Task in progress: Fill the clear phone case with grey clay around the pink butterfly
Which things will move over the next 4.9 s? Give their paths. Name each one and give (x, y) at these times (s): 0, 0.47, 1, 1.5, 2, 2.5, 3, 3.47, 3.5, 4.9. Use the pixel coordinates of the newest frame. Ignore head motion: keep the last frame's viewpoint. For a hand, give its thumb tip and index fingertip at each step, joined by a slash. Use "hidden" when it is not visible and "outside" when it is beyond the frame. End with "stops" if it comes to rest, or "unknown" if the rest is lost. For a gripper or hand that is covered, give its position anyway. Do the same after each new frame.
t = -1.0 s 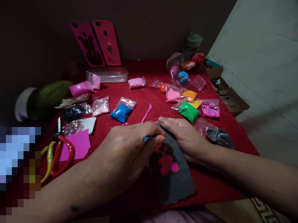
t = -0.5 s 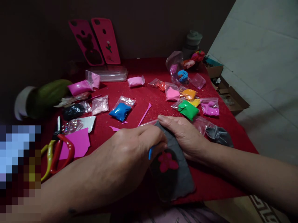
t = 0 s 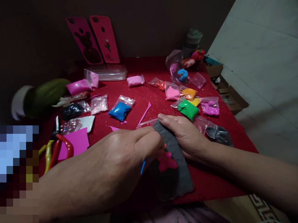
clear phone case with grey clay and pink butterfly: (169, 162) (166, 160) (163, 160) (161, 163) (160, 163) (161, 163) (162, 163) (162, 161) (162, 162) (165, 155)
blue plastic sculpting tool: (143, 166) (127, 132) (129, 119) (135, 113) (135, 113) (137, 115) (131, 109) (140, 117) (140, 117) (139, 136)
left hand: (143, 156)/(157, 162) (144, 132)/(147, 149) (136, 111)/(134, 134) (137, 98)/(142, 116) (139, 100)/(141, 115) (141, 104)/(133, 124) (128, 98)/(134, 108) (136, 127)/(144, 127) (136, 128)/(144, 128) (148, 141)/(153, 118)
right hand: (156, 114)/(158, 129) (157, 115)/(156, 128) (157, 115)/(152, 127) (156, 117)/(154, 130) (157, 116)/(151, 130) (157, 116)/(151, 129) (158, 118)/(146, 130) (158, 118)/(149, 126) (158, 118)/(149, 126) (161, 111)/(157, 123)

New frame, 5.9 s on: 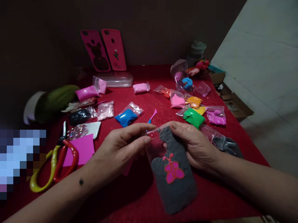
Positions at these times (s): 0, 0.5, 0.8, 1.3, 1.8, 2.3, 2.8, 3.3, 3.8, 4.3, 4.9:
clear phone case with grey clay and pink butterfly: (171, 167) (170, 177) (171, 179) (171, 179) (171, 179) (171, 179) (171, 179) (171, 179) (171, 179) (171, 181) (171, 182)
plastic bag of grey clay: (227, 146) (227, 146) (241, 150) (236, 203) outside outside (242, 160) hidden hidden hidden (242, 156)
small pinch of grey clay: hidden hidden hidden hidden hidden hidden (167, 136) (163, 133) (152, 147) (150, 143) (161, 138)
left hand: (153, 137)/(159, 130) (155, 138)/(153, 122) (175, 147)/(178, 141) (211, 195)/(226, 194) outside outside (168, 138)/(168, 137) (160, 133)/(162, 135) (153, 148)/(153, 149) (152, 143)/(152, 146) (158, 138)/(160, 136)
right hand: (168, 123)/(161, 132) (241, 148)/(239, 129) (232, 152)/(230, 136) (224, 199)/(223, 183) outside/(217, 222) outside (225, 163)/(220, 146) (221, 149)/(205, 142) (172, 131)/(174, 132) (175, 129)/(173, 134) (171, 140)/(166, 133)

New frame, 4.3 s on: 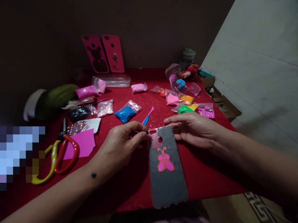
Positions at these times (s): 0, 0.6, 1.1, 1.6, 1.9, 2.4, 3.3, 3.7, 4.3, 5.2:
clear phone case with grey clay and pink butterfly: (167, 165) (167, 165) (168, 166) (168, 168) (169, 169) (169, 169) (169, 172) (169, 174) (170, 174) (171, 171)
small pinch of grey clay: (148, 133) (158, 128) hidden hidden hidden hidden hidden hidden hidden hidden
left hand: (149, 132)/(149, 135) (154, 127)/(156, 126) (157, 136)/(164, 127) (157, 130)/(158, 134) (157, 131)/(158, 136) (155, 133)/(156, 126) (162, 136)/(164, 136) (159, 138)/(163, 138) (160, 139)/(163, 139) (165, 137)/(164, 135)
right hand: (169, 120)/(168, 123) (166, 128)/(162, 123) (167, 129)/(162, 123) (167, 130)/(163, 125) (164, 128)/(163, 128) (161, 136)/(162, 127) (155, 141)/(157, 128) (156, 134)/(157, 129) (156, 135)/(157, 129) (162, 129)/(159, 127)

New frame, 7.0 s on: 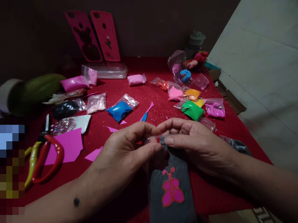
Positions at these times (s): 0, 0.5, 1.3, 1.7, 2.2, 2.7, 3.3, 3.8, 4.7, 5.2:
clear phone case with grey clay and pink butterfly: (171, 182) (171, 183) (168, 176) (168, 175) (168, 175) (166, 177) (158, 177) (162, 179) (168, 177) (168, 177)
left hand: (166, 142)/(165, 138) (167, 142)/(164, 139) (163, 139)/(158, 125) (157, 139)/(153, 117) (151, 143)/(158, 122) (155, 148)/(171, 124) (159, 128)/(156, 145) (164, 134)/(160, 149) stops
right hand: (161, 139)/(158, 131) (162, 144)/(158, 129) (160, 135)/(160, 127) (163, 136)/(161, 126) (163, 134)/(159, 128) (164, 136)/(160, 129) (163, 135)/(160, 126) (158, 137)/(163, 143) (162, 139)/(165, 142) (160, 141)/(165, 140)

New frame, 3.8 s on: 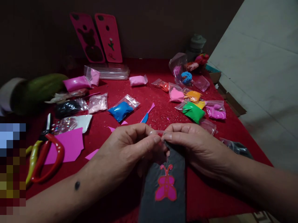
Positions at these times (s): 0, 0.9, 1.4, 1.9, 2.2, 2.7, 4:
clear phone case with grey clay and pink butterfly: (164, 180) (169, 178) (170, 178) (170, 180) (170, 178) (170, 176) (172, 175)
right hand: (160, 138)/(164, 144) (164, 139)/(167, 143) (162, 142)/(166, 141) (162, 145)/(167, 144) (167, 138)/(167, 142) (166, 133)/(169, 140) (172, 130)/(171, 136)

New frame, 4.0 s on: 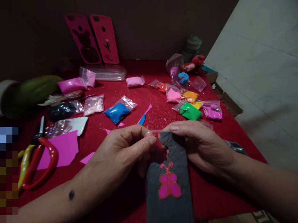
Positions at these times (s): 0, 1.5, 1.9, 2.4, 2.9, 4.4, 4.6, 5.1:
right hand: (168, 131)/(167, 138) (162, 134)/(161, 140) (161, 135)/(162, 144) (161, 142)/(168, 144) (161, 142)/(165, 145) (160, 144)/(161, 145) (158, 145)/(162, 145) (163, 145)/(165, 149)

